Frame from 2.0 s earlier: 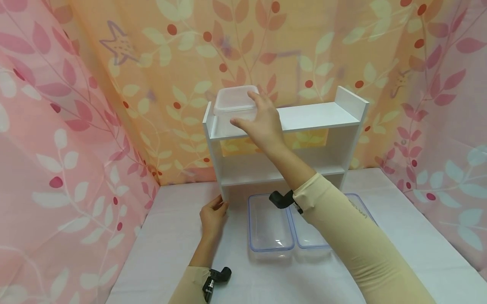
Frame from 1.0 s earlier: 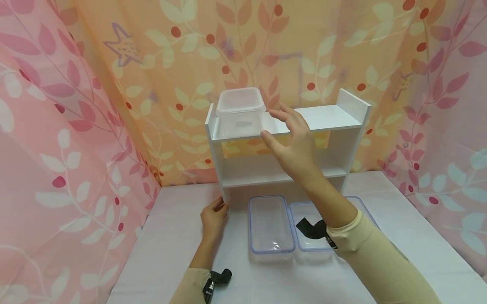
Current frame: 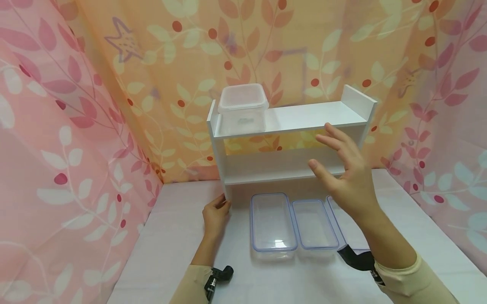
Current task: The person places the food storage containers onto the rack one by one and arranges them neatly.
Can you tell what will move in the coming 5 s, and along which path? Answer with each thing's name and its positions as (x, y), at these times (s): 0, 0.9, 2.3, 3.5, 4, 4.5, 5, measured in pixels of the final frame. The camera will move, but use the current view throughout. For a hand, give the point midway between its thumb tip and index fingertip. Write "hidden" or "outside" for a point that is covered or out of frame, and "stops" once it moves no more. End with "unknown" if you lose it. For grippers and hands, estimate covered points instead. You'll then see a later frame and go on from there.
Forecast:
right hand: (314, 151) (356, 185) (381, 220) (370, 241) stops

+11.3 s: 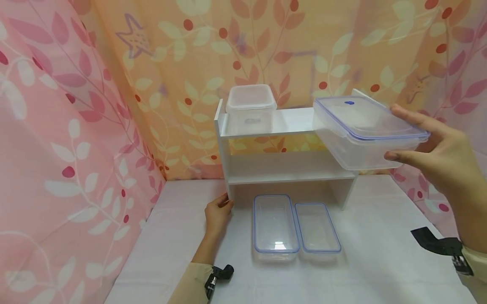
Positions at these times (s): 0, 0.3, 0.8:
clear container with blue rim and blue vent: (366, 130) (362, 124) (356, 116)
right hand: (394, 134) (389, 125) (381, 117)

